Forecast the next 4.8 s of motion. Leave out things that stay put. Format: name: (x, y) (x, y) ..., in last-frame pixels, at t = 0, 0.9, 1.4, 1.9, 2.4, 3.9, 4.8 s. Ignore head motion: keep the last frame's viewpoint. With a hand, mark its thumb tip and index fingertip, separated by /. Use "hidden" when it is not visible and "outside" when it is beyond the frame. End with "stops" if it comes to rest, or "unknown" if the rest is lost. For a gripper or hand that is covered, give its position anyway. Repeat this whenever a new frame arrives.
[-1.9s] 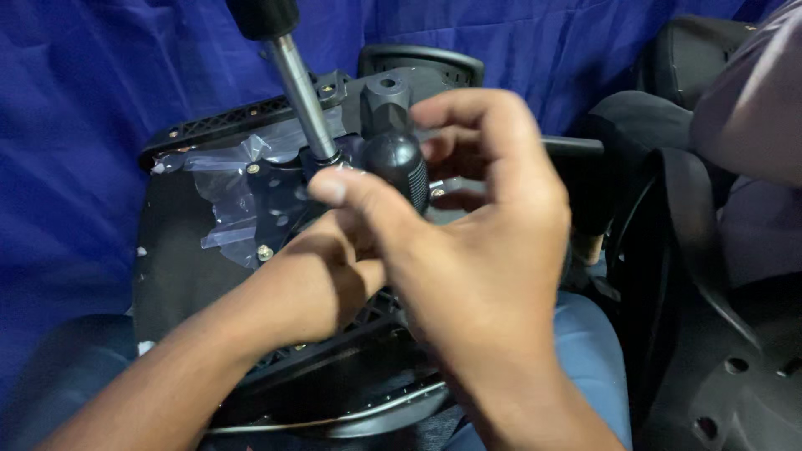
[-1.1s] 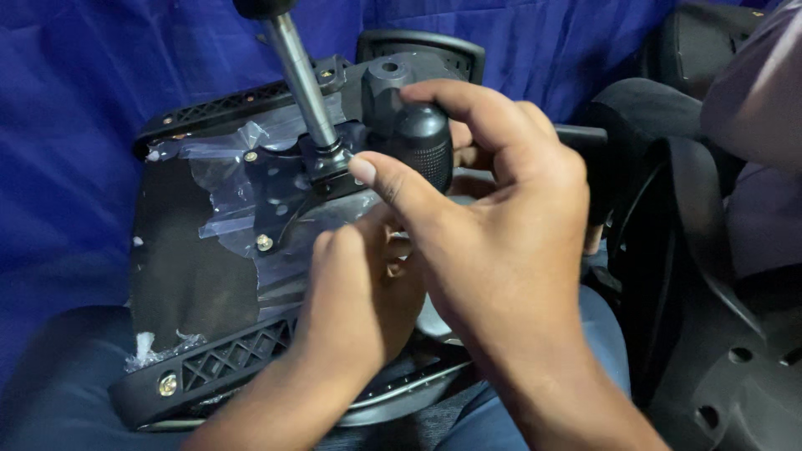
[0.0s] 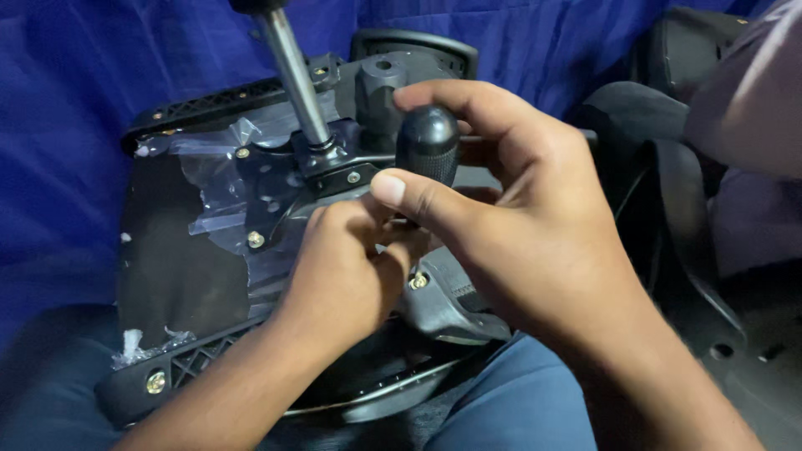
black-handled screwdriver: (425, 157) (507, 163) (450, 174) (454, 180) (454, 173) (438, 188) (444, 188)
left hand: (426, 233)/(434, 223) (422, 270)/(433, 255) (419, 279)/(429, 272) (425, 288)/(433, 270) (441, 232)/(460, 211) (430, 249)/(449, 202) (441, 261)/(456, 214)
right hand: (384, 185)/(393, 106) (547, 131)/(560, 78) (451, 151)/(457, 81) (449, 202)/(451, 108) (448, 147)/(472, 95) (417, 173)/(438, 108) (429, 202)/(428, 131)

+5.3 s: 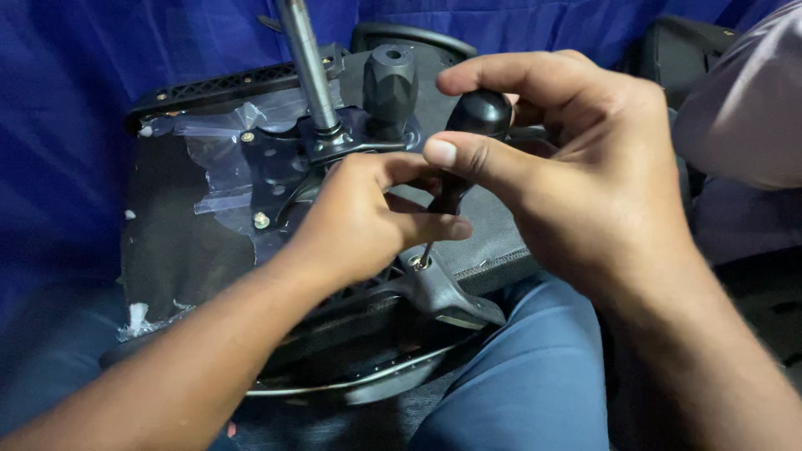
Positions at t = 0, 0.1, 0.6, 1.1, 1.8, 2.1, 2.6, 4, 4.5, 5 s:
black-handled screwdriver: (464, 157) (464, 162) (457, 152) (453, 157) (312, 188) (270, 202) (282, 222) (241, 223) (253, 207) (253, 203)
black office chair seat: (323, 200) (323, 200) (330, 196) (322, 200) (284, 233) stops
left hand: (465, 231)/(456, 196) (446, 213)/(449, 176) (164, 54)/(178, 42) (192, 83)/(207, 66) (298, 299)/(316, 270) (301, 299)/(315, 287) (297, 304)/(308, 289) (263, 264)/(289, 204) (268, 253)/(291, 205) (278, 240)/(288, 201)
right hand: (444, 147)/(454, 87) (463, 147)/(465, 85) (444, 178)/(442, 101) (440, 169)/(440, 102) (266, 209)/(255, 112) (191, 237)/(161, 126) (233, 272)/(167, 192) (238, 212)/(190, 130) (237, 198)/(215, 107) (225, 185)/(223, 110)

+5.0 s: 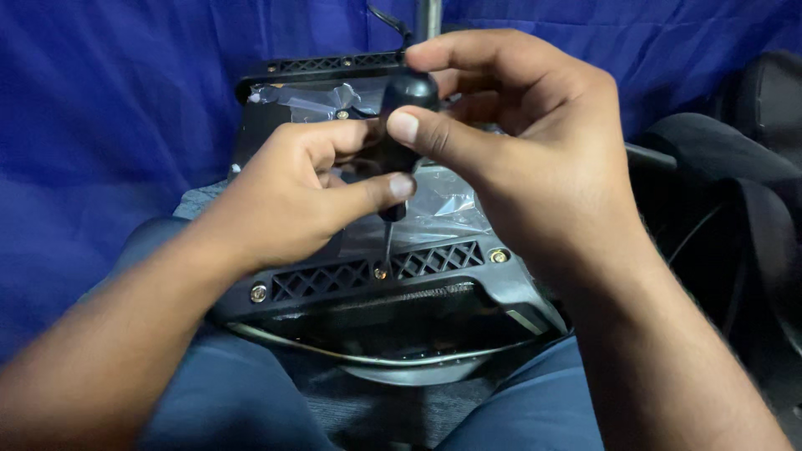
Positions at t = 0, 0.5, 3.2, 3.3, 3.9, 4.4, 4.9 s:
black-handled screwdriver: (400, 153) (407, 160) (261, 191) (257, 190) (290, 181) (282, 186) (278, 198)
black office chair seat: (401, 192) (401, 192) hidden (367, 202) stops
left hand: (402, 194)/(412, 163) (417, 212)/(406, 153) unknown
right hand: (405, 125)/(416, 60) (386, 118)/(411, 65) (250, 208)/(263, 109) (247, 210)/(261, 106) (254, 201)/(266, 98) (267, 221)/(245, 119) (158, 99)/(209, 156)

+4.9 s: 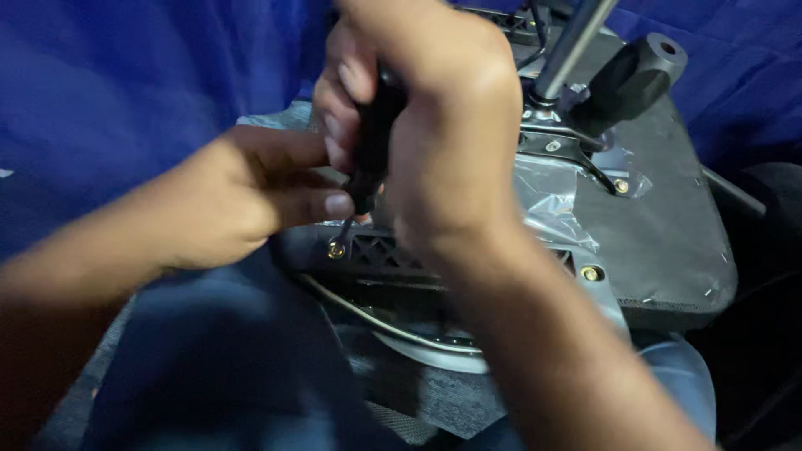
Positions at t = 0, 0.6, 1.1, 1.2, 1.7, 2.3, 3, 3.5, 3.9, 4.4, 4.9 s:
black-handled screwdriver: (373, 140) (343, 118) (387, 123) (403, 124) (353, 128) (379, 126) (367, 114) (366, 117) (366, 121) (363, 122) (372, 117)
left hand: (339, 200)/(359, 180) (325, 189)/(360, 162) (363, 182)/(388, 156) (373, 184)/(396, 149) (339, 188)/(366, 176) (323, 187)/(352, 158) (327, 166)/(358, 148) (332, 177)/(361, 154) (327, 175)/(359, 156) (329, 185)/(363, 162) (348, 197)/(364, 168)
right hand: outside/(348, 71) (312, 44)/(368, 54) (353, 54)/(429, 54) (364, 33)/(445, 34) (345, 100)/(355, 22) (363, 96)/(394, 26) (354, 70)/(396, 61) (358, 76)/(400, 39) (356, 83)/(399, 50) (369, 96)/(396, 44) (370, 1)/(354, 68)

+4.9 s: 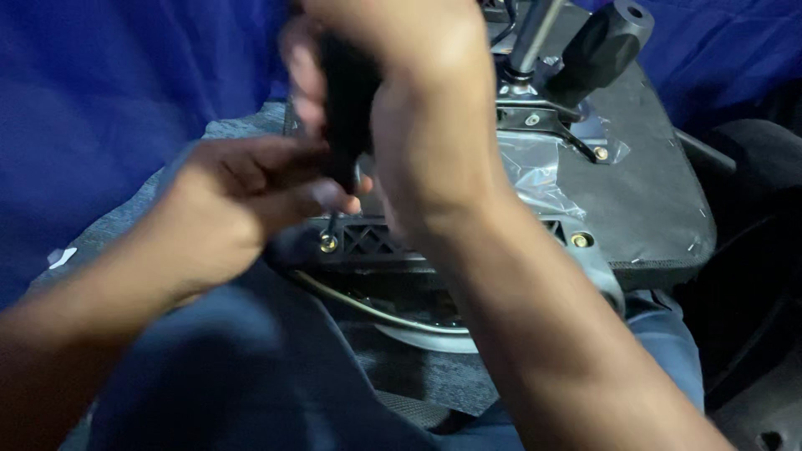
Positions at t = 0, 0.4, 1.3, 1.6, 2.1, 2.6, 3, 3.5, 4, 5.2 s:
black-handled screwdriver: (347, 113) (336, 108) (352, 114) (342, 105) (331, 122) (344, 117) (330, 121) (343, 116) (374, 106) (355, 87)
left hand: (335, 197)/(349, 166) (339, 203)/(348, 160) (327, 171)/(360, 148) (336, 191)/(360, 163) (341, 193)/(355, 159) (332, 183)/(350, 150) (343, 187)/(358, 161) (333, 194)/(344, 145) (294, 181)/(318, 161) (314, 198)/(324, 180)
right hand: outside/(317, 63) (311, 16)/(307, 36) (288, 45)/(352, 60) (320, 81)/(330, 29) (316, 64)/(367, 75) (325, 65)/(353, 52) (311, 64)/(344, 65) (356, 77)/(380, 47) (402, 50)/(416, 26) (390, 76)/outside

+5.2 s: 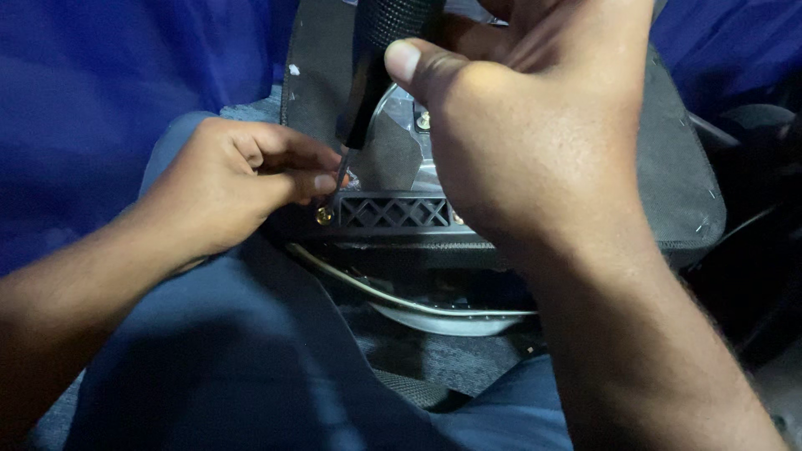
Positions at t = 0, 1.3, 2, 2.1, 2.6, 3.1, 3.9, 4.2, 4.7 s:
black-handled screwdriver: (373, 69) (319, 90) (342, 91) (338, 93) (342, 90) (334, 109) (362, 103) stops
left hand: (328, 184)/(339, 166) (258, 95)/(276, 83) (332, 128)/(355, 83) (334, 133)/(348, 94) (319, 127)/(347, 118) (303, 135)/(299, 113) (335, 123)/(339, 131) (337, 125)/(365, 137) (335, 124)/(357, 141)
right hand: (411, 55)/outside (320, 18)/(350, 25) (351, 18)/(365, 26) (336, 23)/(344, 21) (361, 27)/(345, 39) (337, 54)/(321, 49) (392, 39)/(390, 48) (382, 51)/(368, 54) (392, 51)/(379, 47)

